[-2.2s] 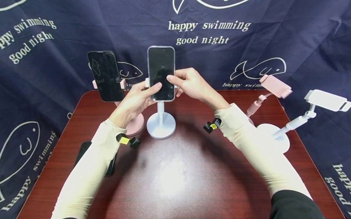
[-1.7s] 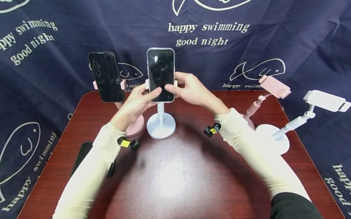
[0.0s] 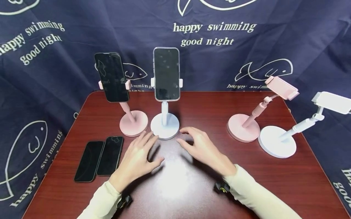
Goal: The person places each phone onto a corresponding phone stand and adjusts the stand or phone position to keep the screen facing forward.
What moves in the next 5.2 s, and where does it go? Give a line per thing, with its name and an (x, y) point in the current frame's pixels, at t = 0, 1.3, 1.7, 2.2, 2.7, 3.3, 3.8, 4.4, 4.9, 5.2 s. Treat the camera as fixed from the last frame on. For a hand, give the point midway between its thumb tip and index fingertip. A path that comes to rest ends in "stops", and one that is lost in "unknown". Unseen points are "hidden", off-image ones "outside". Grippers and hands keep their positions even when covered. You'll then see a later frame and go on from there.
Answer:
pink phone stand: (259, 109) (259, 109) (259, 109) (259, 109) (259, 109) (259, 109) (259, 110) (245, 110) (227, 113) (216, 111)
left hand: (164, 148) (175, 152) (175, 153) (174, 152) (179, 152) (212, 145) (219, 142) (215, 136) (210, 134) (205, 136)
right hand: (181, 136) (208, 146) (210, 147) (216, 146) (234, 139) (270, 115) (262, 105) (245, 104) (227, 111) (216, 110)

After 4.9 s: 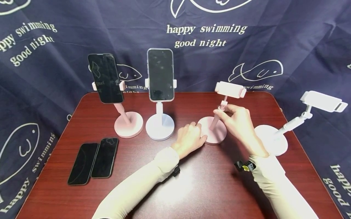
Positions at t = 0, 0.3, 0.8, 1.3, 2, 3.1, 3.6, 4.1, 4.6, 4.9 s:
pink phone stand: (220, 112) (210, 111) (196, 108) (191, 107) (190, 107) (194, 107) stops
left hand: (205, 134) (200, 136) (189, 133) (185, 131) (184, 130) (187, 137) (170, 141) (155, 143) (122, 136) (113, 138)
right hand: (220, 111) (210, 110) (195, 106) (191, 105) (190, 105) (197, 116) (197, 140) (185, 148) (162, 151) (149, 150)

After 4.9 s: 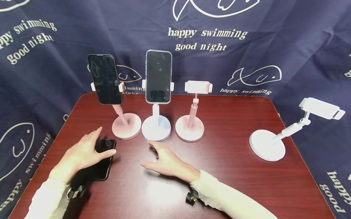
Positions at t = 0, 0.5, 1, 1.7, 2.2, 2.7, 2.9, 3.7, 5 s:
black smartphone: (104, 160) (104, 160) (101, 161) (108, 165) (117, 165) (128, 163) (138, 156) (169, 140) (208, 76)
left hand: (110, 140) (99, 155) (99, 159) (106, 161) (114, 162) (125, 157) (139, 161) (171, 148) (194, 73)
right hand: (147, 153) (130, 150) (118, 151) (120, 152) (122, 152) (132, 153) (142, 148) (178, 135) (217, 70)

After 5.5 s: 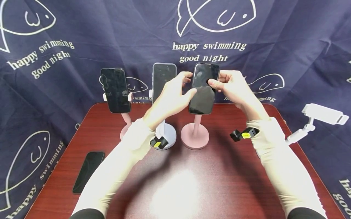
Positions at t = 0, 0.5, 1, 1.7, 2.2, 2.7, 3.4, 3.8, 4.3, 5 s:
pink phone stand: (198, 119) (198, 119) (198, 119) (201, 122) (201, 123) (201, 124) (201, 124) (202, 127) stops
black smartphone: (204, 89) (203, 92) (204, 92) (208, 94) (206, 96) (206, 96) (207, 96) stops
left hand: (197, 81) (199, 88) (201, 92) (204, 92) (204, 96) (206, 96) (205, 98) (205, 102) stops
right hand: (211, 81) (209, 85) (212, 84) (214, 87) (213, 91) (211, 96) (213, 96) (215, 99) stops

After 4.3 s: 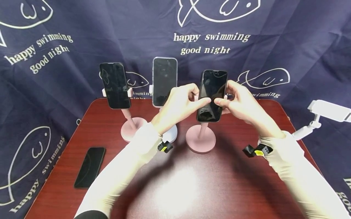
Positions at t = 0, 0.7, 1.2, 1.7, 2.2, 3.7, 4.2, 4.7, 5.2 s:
pink phone stand: (205, 125) (205, 122) (205, 121) (200, 120) (197, 119) (196, 116) stops
black smartphone: (212, 96) (210, 94) (210, 94) (204, 93) (201, 92) (199, 88) stops
left hand: (205, 100) (205, 99) (206, 94) (200, 87) (201, 85) (205, 108) (186, 136) (170, 152) (170, 158)
right hand: (219, 96) (219, 94) (218, 96) (210, 94) (206, 93) (208, 88) (215, 123) (215, 148) (209, 156)

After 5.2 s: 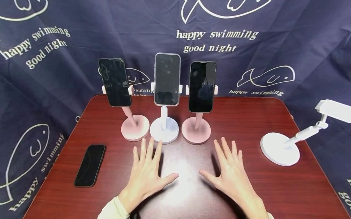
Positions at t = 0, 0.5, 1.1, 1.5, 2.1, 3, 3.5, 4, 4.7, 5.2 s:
white phone stand: (306, 133) (306, 133) (306, 133) (306, 133) (306, 133) (303, 134) (286, 132) (263, 137) (247, 140) (243, 132)
left hand: (172, 158) (173, 159) (173, 157) (175, 155) (211, 160) (231, 149) (232, 153) (231, 158) (224, 155) (224, 149)
right hand: (211, 157) (216, 156) (217, 157) (227, 153) (286, 144) (309, 131) (291, 129) (267, 137) (251, 140) (247, 132)

